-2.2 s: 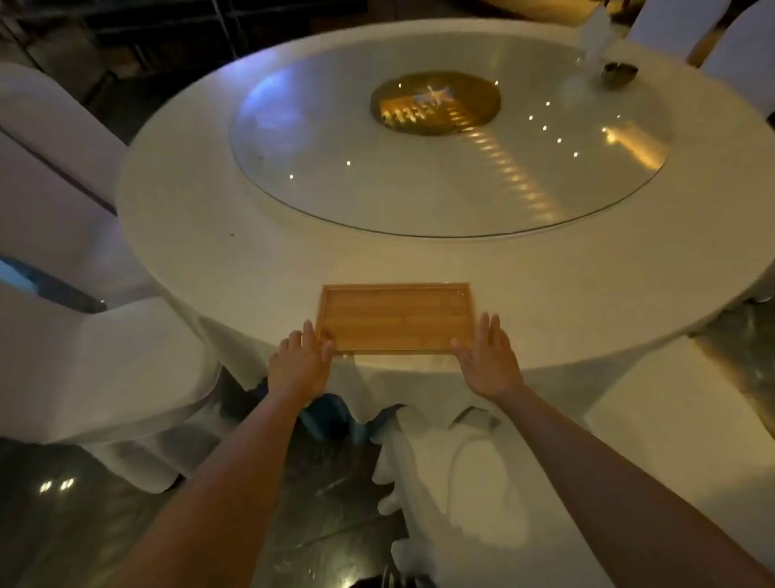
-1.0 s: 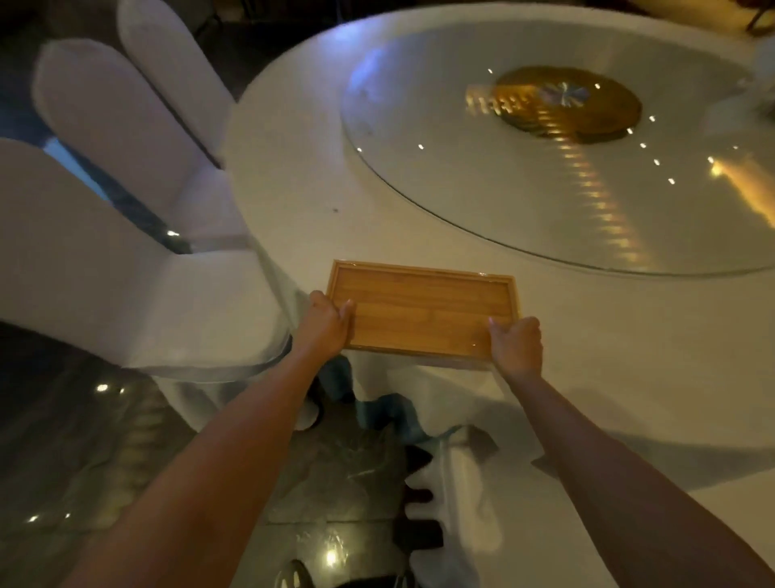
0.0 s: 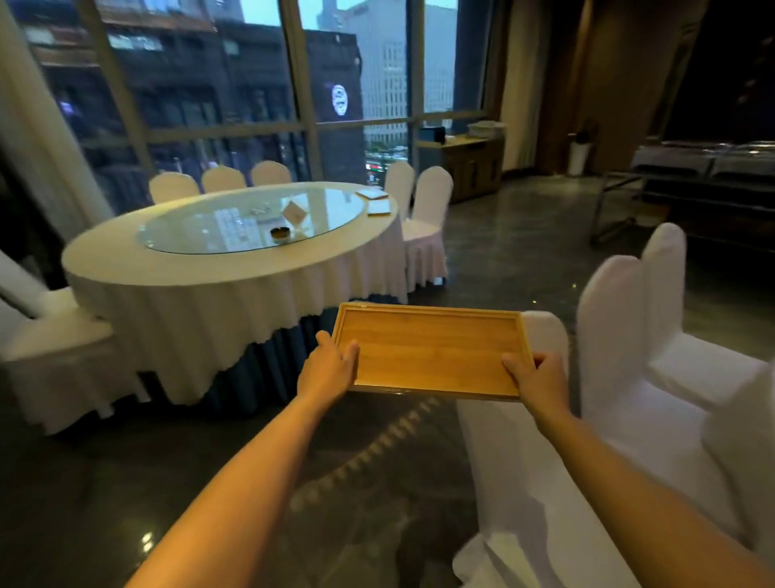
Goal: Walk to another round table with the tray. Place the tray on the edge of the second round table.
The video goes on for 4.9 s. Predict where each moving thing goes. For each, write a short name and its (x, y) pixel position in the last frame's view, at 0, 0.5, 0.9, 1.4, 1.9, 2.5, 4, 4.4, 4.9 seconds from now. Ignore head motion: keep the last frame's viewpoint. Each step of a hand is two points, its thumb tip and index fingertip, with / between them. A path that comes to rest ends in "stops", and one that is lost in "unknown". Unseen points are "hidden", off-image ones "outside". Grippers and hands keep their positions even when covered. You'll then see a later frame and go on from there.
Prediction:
rectangular wooden tray in plastic wrap: (432, 350) (403, 254) (379, 239) (373, 222) (395, 203) (392, 196) (382, 201) stops
left hand: (353, 339)/(330, 343) (348, 250)/(336, 258) (337, 236)/(331, 241) (338, 219)/(338, 232) (366, 206)/(366, 216) (367, 203)/(369, 212) (374, 212)/(377, 220) stops
right hand: (503, 353)/(518, 354) (448, 252)/(464, 252) (415, 236)/(427, 237) (400, 218)/(411, 219) (417, 196)/(420, 199) (408, 190)/(408, 192) (380, 199)/(379, 203) stops

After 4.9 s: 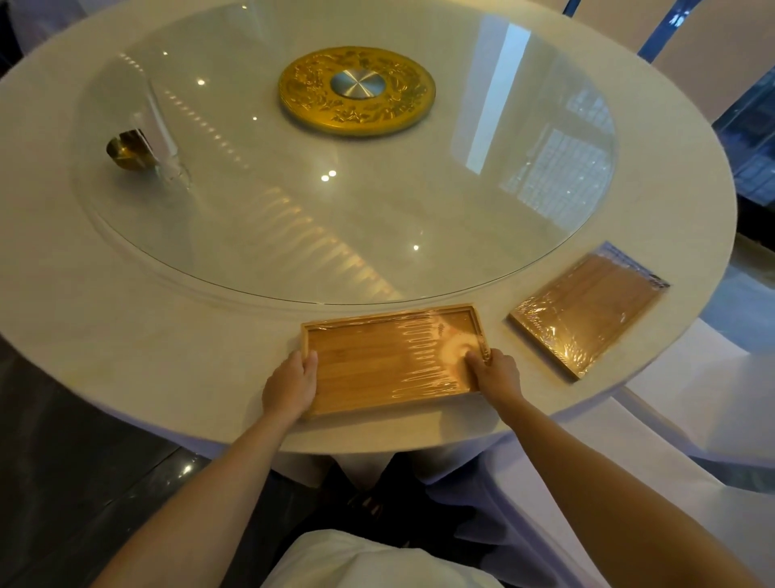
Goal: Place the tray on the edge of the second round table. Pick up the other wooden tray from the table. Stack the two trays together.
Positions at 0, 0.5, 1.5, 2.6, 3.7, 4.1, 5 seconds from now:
rectangular wooden tray in plastic wrap: (392, 360) (395, 357) (404, 380) (404, 380) (404, 380) (404, 380) (405, 400)
rectangular wooden tray in plastic wrap: (589, 308) (589, 308) (572, 310) (563, 285) (396, 353) stops
left hand: (312, 348)/(307, 371) (317, 343)/(306, 354) (526, 311)/(507, 322) (505, 273)/(474, 274) (312, 337)/(293, 350) (314, 334)/(295, 344) (309, 342)/(298, 357)
right hand: (469, 350)/(477, 359) (474, 352)/(485, 359) (644, 277)/(657, 267) (648, 270)/(663, 274) (465, 364)/(488, 344) (466, 362)/(487, 343) (466, 346)/(472, 349)

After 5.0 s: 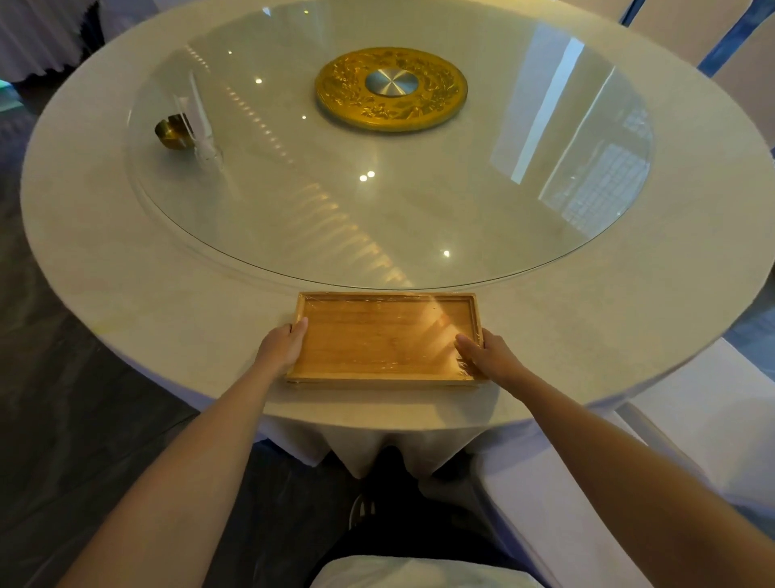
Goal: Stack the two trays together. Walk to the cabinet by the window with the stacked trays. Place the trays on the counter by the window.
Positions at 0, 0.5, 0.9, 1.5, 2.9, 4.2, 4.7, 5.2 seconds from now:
rectangular wooden tray in plastic wrap: (385, 379) (382, 381) (399, 365) (766, 522) hidden hidden hidden hidden
rectangular wooden tray in plastic wrap: (387, 336) (387, 336) (412, 320) outside hidden hidden hidden hidden
left hand: (304, 315)/(295, 330) (307, 320)/(309, 331) (336, 284)/(338, 294) (706, 327)/(663, 335) unknown
right hand: (453, 335)/(463, 342) (459, 328)/(456, 338) (491, 333)/(482, 341) outside unknown

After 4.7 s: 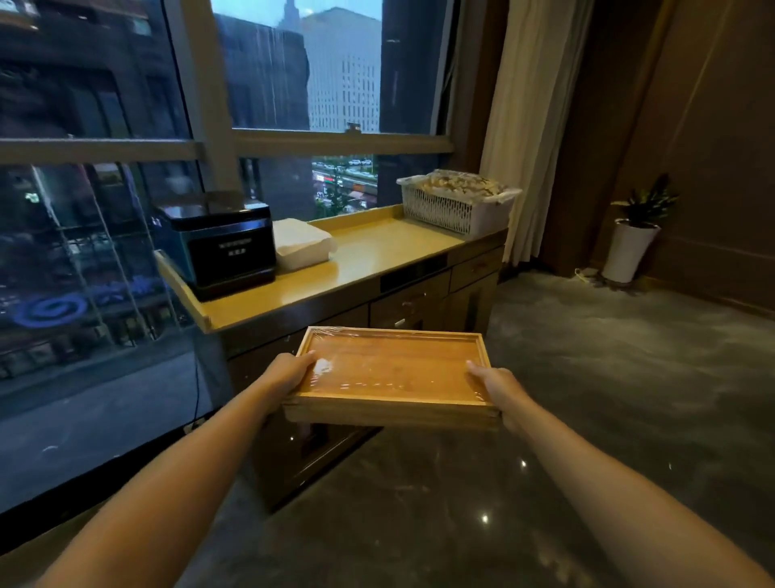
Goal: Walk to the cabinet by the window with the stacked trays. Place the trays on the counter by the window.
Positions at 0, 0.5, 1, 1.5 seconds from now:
rectangular wooden tray in plastic wrap: (391, 412) (404, 291) (389, 239) (377, 233)
rectangular wooden tray in plastic wrap: (392, 366) (402, 267) (386, 223) (370, 221)
rectangular wooden tray in plastic wrap: (391, 422) (405, 296) (390, 242) (379, 234)
left hand: (316, 353)/(312, 371) (356, 260)/(354, 275) (353, 220)/(353, 233) (345, 222)/(344, 232)
right hand: (466, 360)/(467, 372) (445, 258)/(445, 268) (414, 214)/(415, 223) (391, 215)/(393, 217)

